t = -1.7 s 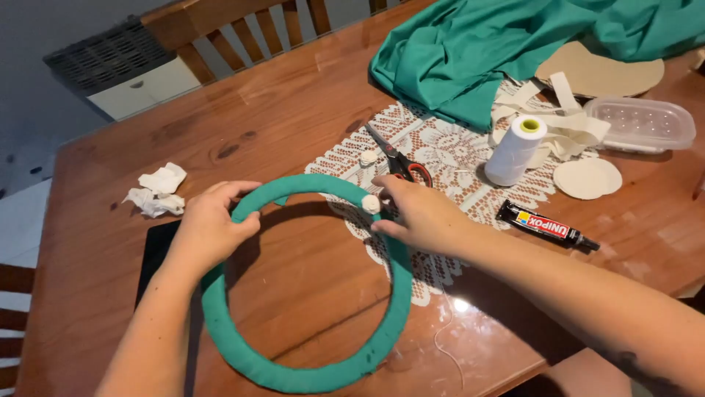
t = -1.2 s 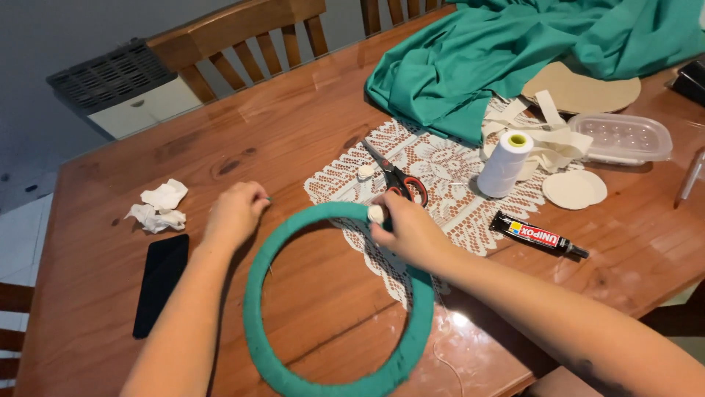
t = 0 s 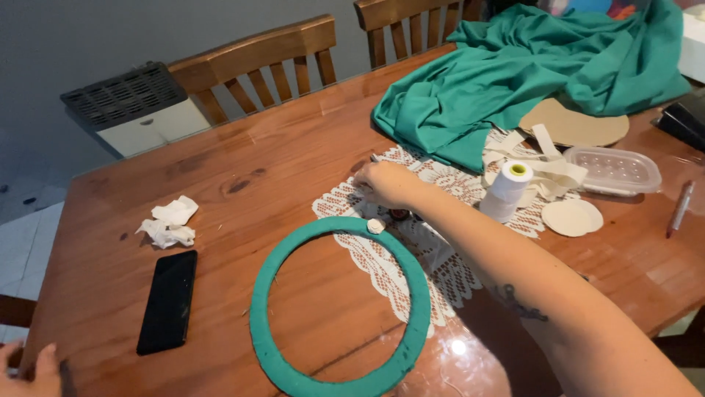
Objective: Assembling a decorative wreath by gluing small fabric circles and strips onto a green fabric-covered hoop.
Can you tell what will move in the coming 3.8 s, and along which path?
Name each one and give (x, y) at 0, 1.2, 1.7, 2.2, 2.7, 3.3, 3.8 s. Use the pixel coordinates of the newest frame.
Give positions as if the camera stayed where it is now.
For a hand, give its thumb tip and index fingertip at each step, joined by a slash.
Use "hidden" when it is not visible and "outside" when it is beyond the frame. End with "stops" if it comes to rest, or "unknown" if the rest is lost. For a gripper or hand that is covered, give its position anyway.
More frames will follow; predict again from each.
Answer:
right hand: (367, 198)/(360, 195) (502, 258)/(496, 252) (538, 366)/(535, 362) (580, 372)/(580, 368) outside outside outside

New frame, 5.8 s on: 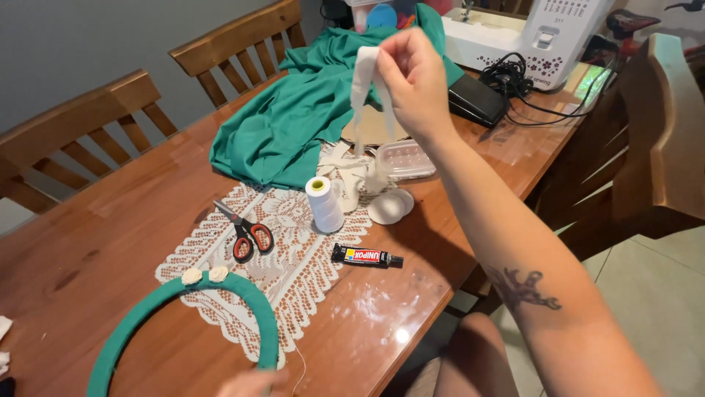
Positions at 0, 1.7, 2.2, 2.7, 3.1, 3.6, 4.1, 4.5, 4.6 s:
cream fabric strip: (365, 73) outside outside outside outside outside outside outside outside
black Unipox glue tube: (363, 257) (363, 257) (382, 319) (363, 382) (345, 379) (314, 386) (341, 375) (421, 392) (412, 394)
small black glue cap: (395, 261) (395, 261) (399, 307) (388, 347) (367, 350) (367, 312) (368, 282) stops
left hand: (307, 385)/(281, 390) (282, 382)/(297, 368) (373, 355)/(385, 337) outside outside outside outside outside/(354, 389) outside/(360, 385)
right hand: (375, 58)/(379, 58) (406, 287)/(413, 282) (397, 298)/(410, 311) (386, 349)/(389, 350) (364, 335)/(388, 355) (376, 284)/(364, 273) (359, 348)/(344, 335) outside/(389, 373) outside/(383, 376)

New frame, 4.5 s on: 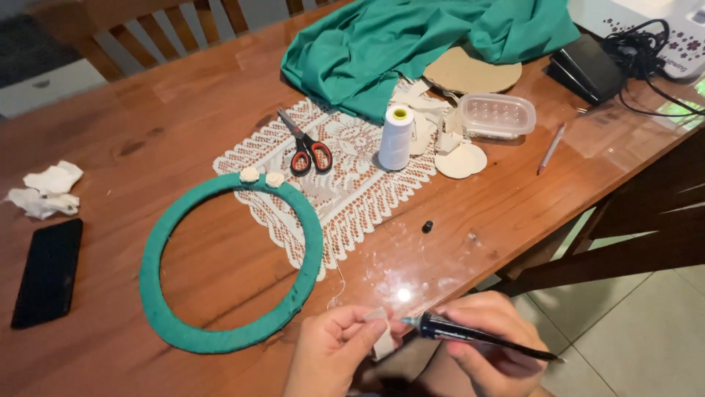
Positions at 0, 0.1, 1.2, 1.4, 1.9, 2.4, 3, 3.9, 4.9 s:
cream fabric strip: (381, 334) (386, 331) (397, 350) (396, 348) (398, 348) (398, 349) (396, 350) (383, 338) (387, 360)
black Unipox glue tube: (479, 336) (468, 335) (461, 345) (466, 343) (462, 340) (466, 325) (465, 320) (384, 320) (390, 338)
small black glue cap: (426, 227) (426, 227) (426, 227) (426, 227) (426, 227) (426, 227) (426, 227) (426, 227) (408, 316)
left hand: (385, 325)/(395, 318) (388, 327)/(402, 316) (394, 341)/(414, 343) (393, 340)/(416, 334) (394, 342)/(415, 329) (396, 346)/(418, 338) (385, 348)/(403, 323) (380, 333)/(398, 334) (392, 356)/(402, 369)
right hand: (447, 344)/(450, 310) (443, 345)/(443, 312) (434, 351)/(429, 320) (437, 347)/(432, 318) (432, 351)/(430, 319) (442, 338)/(437, 310) (439, 335)/(437, 310) (416, 319)/(403, 308) (414, 329)/(403, 314)

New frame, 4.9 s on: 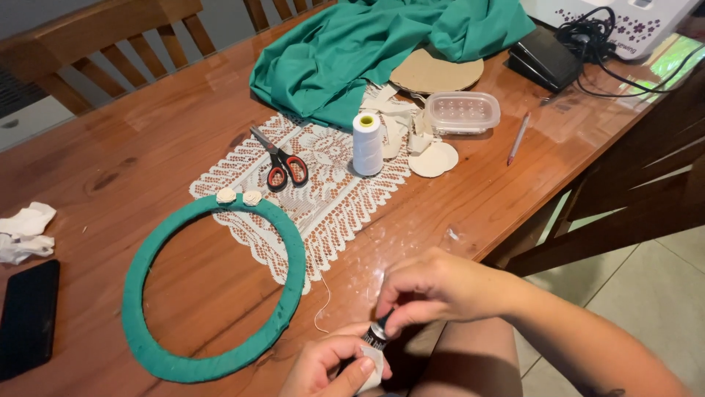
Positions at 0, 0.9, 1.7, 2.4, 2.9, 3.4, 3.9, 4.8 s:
cream fabric strip: (371, 367) (385, 369) (361, 327) (375, 364) (368, 376) (380, 363) (369, 344) (367, 344)
black Unipox glue tube: (367, 345) (383, 347) (387, 221) (380, 224) stops
small black glue cap: (384, 321) hidden (418, 219) (416, 225) stops
left hand: (375, 363)/(388, 374) (384, 365)/(394, 371) (353, 317)/(374, 315) (380, 346)/(395, 358) (381, 359)/(395, 377) (378, 353)/(388, 368) (375, 345)/(379, 348) (375, 347)/(376, 342)
right hand: (393, 333)/(382, 320) (399, 330)/(408, 326) (421, 216)/(436, 222) (381, 329)/(381, 329) (399, 358)/(381, 354) (394, 343)/(377, 326) (381, 342)/(384, 338) (379, 342)/(377, 332)

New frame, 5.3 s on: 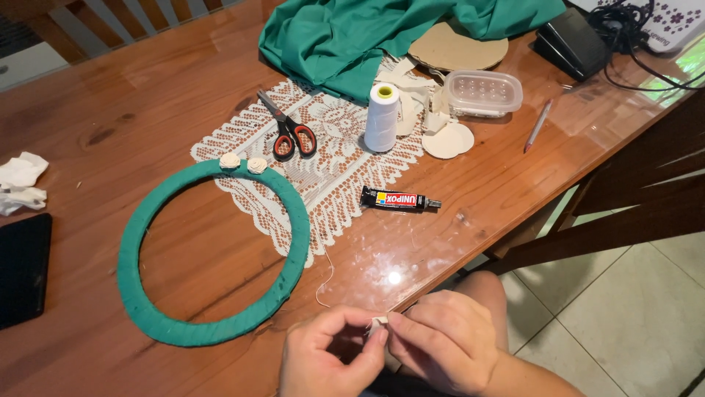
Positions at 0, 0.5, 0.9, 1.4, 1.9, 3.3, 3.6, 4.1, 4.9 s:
cream fabric strip: (377, 324) (379, 327) (392, 315) (371, 334) (365, 337) (377, 333) (380, 321) (390, 324) (407, 329)
left hand: (384, 331)/(382, 326) (382, 331)/(382, 322) (374, 319)/(387, 309) (384, 318)/(383, 318) (383, 333)/(384, 331) (384, 324)/(385, 312) (374, 315)/(386, 306) (457, 254)/(470, 249) (403, 318)/(404, 319)
right hand: (387, 336)/(393, 317) (391, 324)/(389, 315) (397, 318)/(400, 318) (392, 320)/(397, 317) (385, 331)/(397, 321) (392, 319)/(396, 318) (391, 310)/(397, 309) (496, 256)/(508, 266) (412, 322)/(420, 315)

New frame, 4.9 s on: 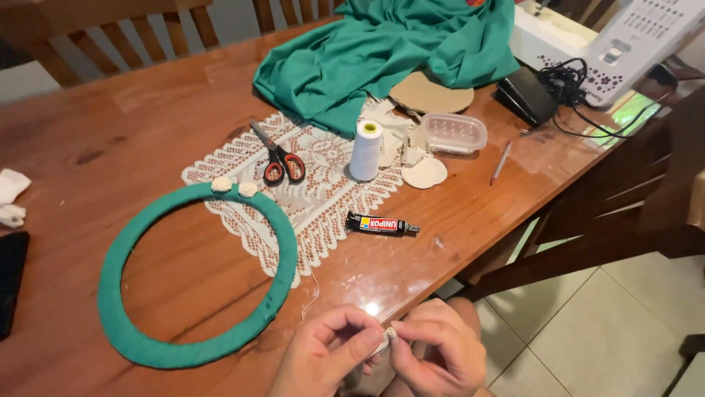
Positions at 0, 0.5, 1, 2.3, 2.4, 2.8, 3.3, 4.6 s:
cream fabric strip: (383, 341) (372, 364) (369, 360) (341, 368) (339, 369) (344, 371) (352, 358) (355, 367)
left hand: (380, 332)/(380, 334) (379, 348)/(375, 352) (392, 370)/(378, 349) (365, 344)/(364, 352) (365, 346)/(361, 352) (363, 347)/(363, 351) (366, 348)/(365, 351) (365, 354)/(370, 360)
right hand: (389, 332)/(396, 324) (376, 353)/(385, 339) (379, 350)/(387, 341) (372, 362)/(372, 344) (375, 364)/(373, 345) (369, 363)/(369, 339) (379, 354)/(379, 345) (373, 363)/(370, 349)

